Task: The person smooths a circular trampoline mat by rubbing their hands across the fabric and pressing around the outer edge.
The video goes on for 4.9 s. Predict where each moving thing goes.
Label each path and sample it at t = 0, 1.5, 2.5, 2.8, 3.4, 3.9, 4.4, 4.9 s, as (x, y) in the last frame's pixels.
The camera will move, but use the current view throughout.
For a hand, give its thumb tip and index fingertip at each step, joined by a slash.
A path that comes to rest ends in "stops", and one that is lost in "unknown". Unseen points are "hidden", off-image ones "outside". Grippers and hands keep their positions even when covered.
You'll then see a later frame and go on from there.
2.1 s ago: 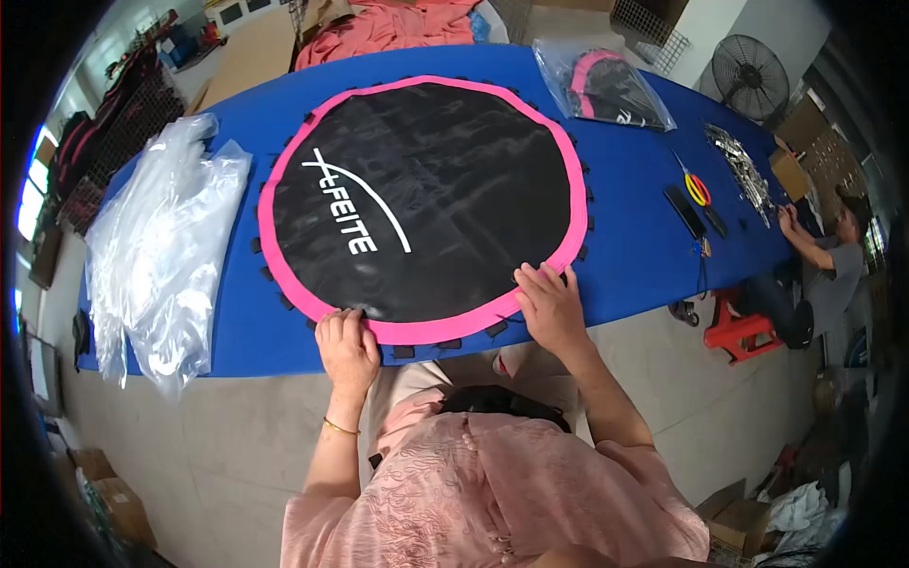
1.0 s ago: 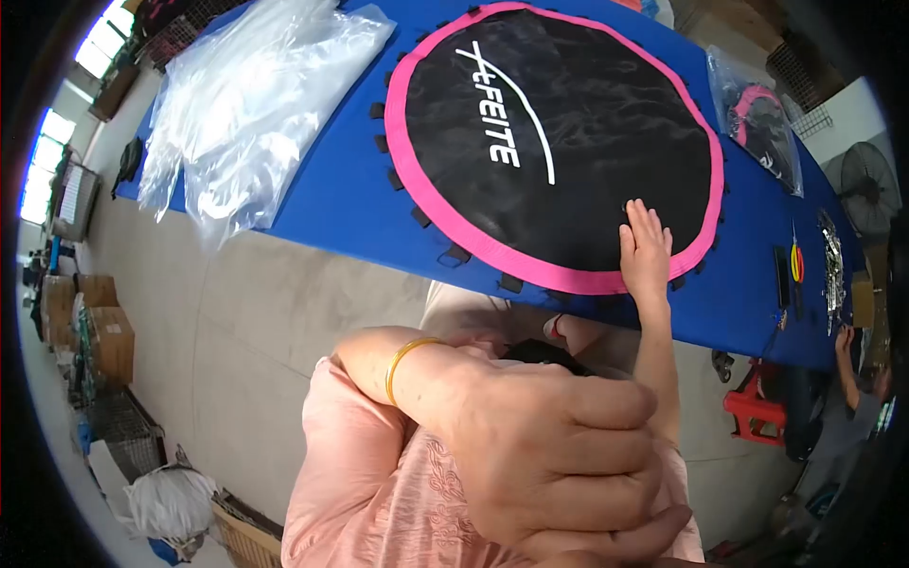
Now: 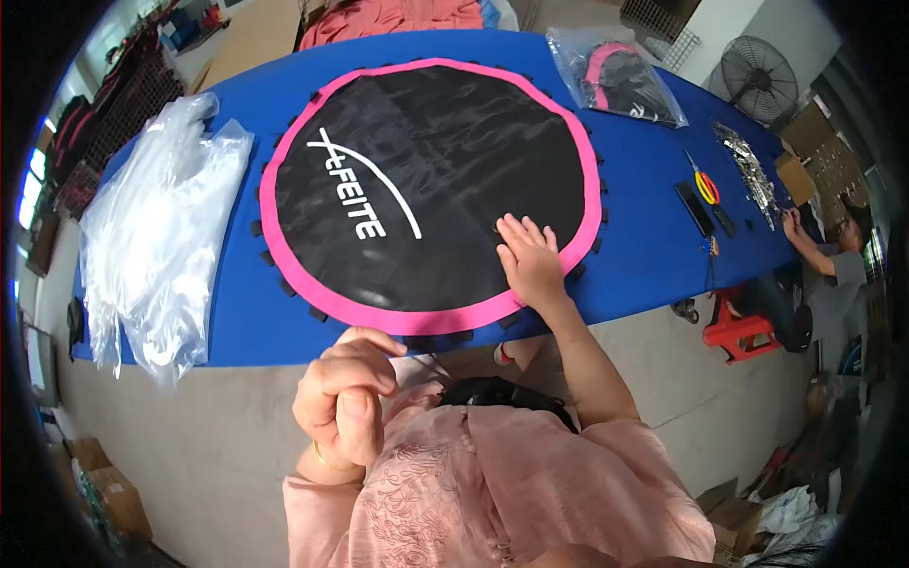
left hand: (359, 397)/(376, 380) (204, 557)/outside (370, 290)/(373, 295) (379, 302)/(374, 290) (384, 304)/(378, 297) stops
right hand: (503, 248)/(502, 222) (507, 247)/(503, 222) (503, 250)/(503, 223) (500, 251)/(501, 223) (507, 250)/(507, 227) (503, 251)/(501, 237) (388, 248)/(381, 222) (321, 212)/(315, 192)

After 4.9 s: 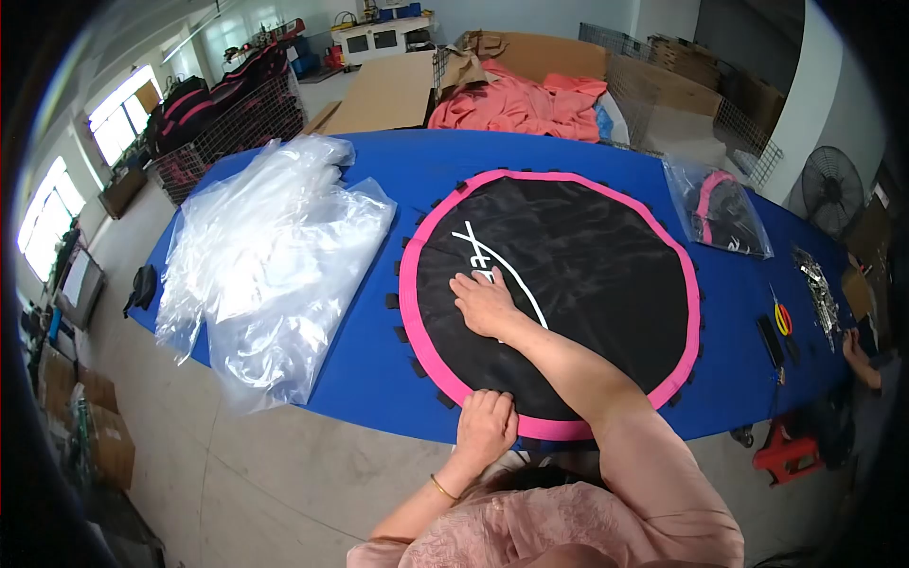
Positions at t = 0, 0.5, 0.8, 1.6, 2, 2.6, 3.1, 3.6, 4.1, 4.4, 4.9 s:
right hand: (460, 303)/(456, 283) (433, 269)/(429, 250) (431, 272)/(427, 253) (437, 264)/(432, 246) (432, 280)/(426, 263) (449, 290)/(442, 272) (440, 307)/(431, 288) (505, 299)/(503, 283) (445, 308)/(440, 287) (433, 262)/(431, 245) (430, 296)/(425, 281)

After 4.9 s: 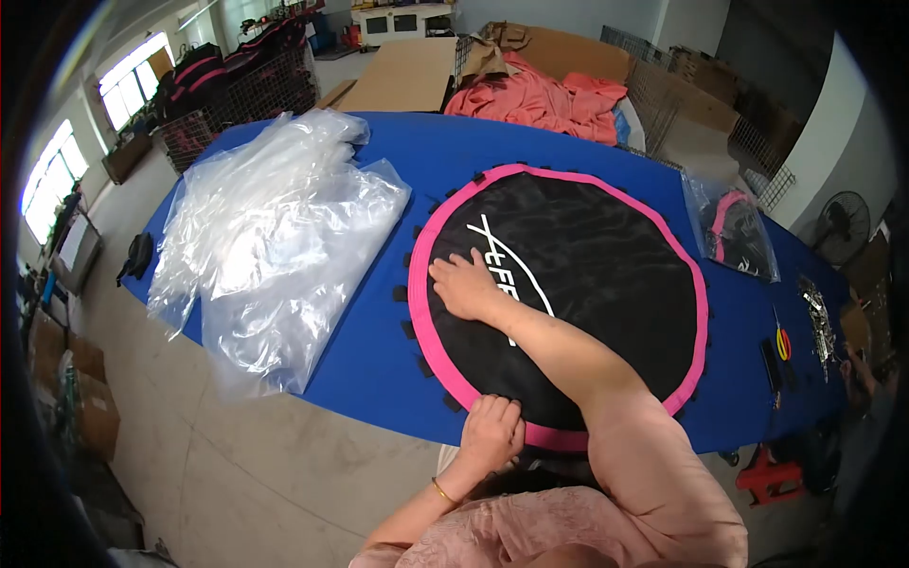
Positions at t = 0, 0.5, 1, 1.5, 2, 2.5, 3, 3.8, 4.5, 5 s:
left hand: (517, 418)/(517, 407) (516, 418)/(517, 408) (517, 418)/(519, 406) (515, 417)/(518, 406) (515, 415)/(518, 406) (515, 415)/(518, 406) (518, 419)/(517, 406) (514, 418)/(515, 410) (449, 368)/(432, 347) (451, 370)/(431, 348)
right hand: (442, 289)/(437, 272) (441, 291)/(434, 269) (486, 263)/(489, 249) (653, 291)/(660, 279) (570, 299)/(574, 280) (457, 310)/(456, 287) (444, 262)/(441, 242) (458, 342)/(445, 321) (493, 374)/(480, 350) (440, 292)/(432, 272)

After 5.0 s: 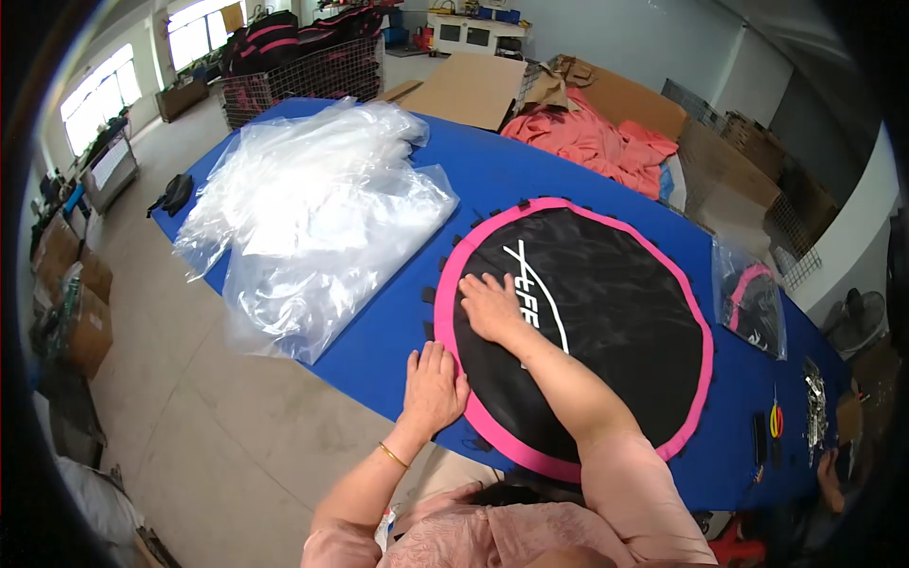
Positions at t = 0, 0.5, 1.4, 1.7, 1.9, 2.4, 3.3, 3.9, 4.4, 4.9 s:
right hand: (466, 302)/(464, 281) (472, 281)/(472, 262) (566, 343)/(570, 324) (635, 364)/(641, 347) (641, 363)/(652, 349) (495, 362)/(504, 342) (633, 296)/(645, 291) (471, 268)/(478, 254) (517, 315)/(524, 305) (673, 376)/(683, 366)

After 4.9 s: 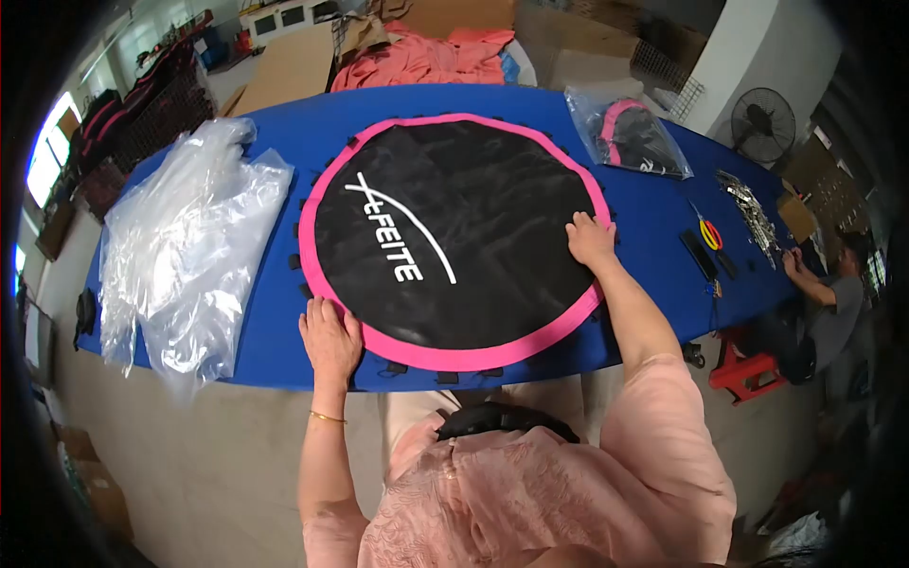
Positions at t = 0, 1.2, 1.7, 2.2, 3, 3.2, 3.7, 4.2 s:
right hand: (568, 228)/(575, 215) (421, 345)/(399, 324) (458, 361)/(438, 339) (332, 274)/(324, 255) (554, 220)/(560, 206) (494, 265)/(493, 250) (524, 304)/(521, 281) (510, 287)/(505, 267)

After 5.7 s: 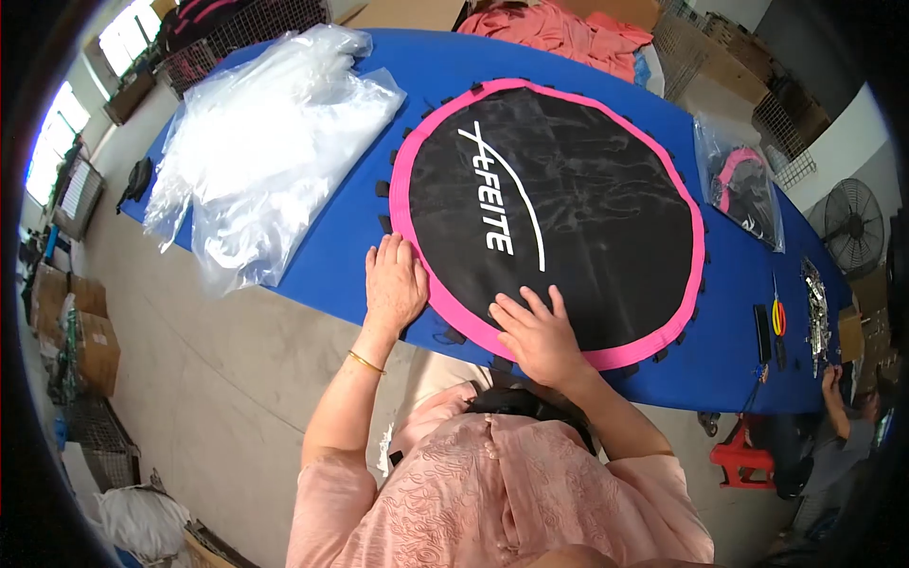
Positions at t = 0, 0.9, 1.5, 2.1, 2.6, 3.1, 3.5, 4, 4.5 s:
left hand: (416, 260)/(408, 240) (372, 252)/(358, 233) (373, 279)/(363, 255) (493, 338)/(493, 315) (493, 339)/(494, 314) (494, 339)/(494, 315) (485, 329)/(486, 306) (479, 315)/(473, 290) (478, 317)/(470, 292)
right hand: (503, 336)/(496, 308) (586, 321)/(587, 298) (577, 324)/(584, 298) (656, 294)/(662, 282) (807, 371)/(826, 340) (801, 442)/(832, 412) (638, 295)/(650, 278) (668, 233)/(673, 226) (593, 175)/(596, 167)

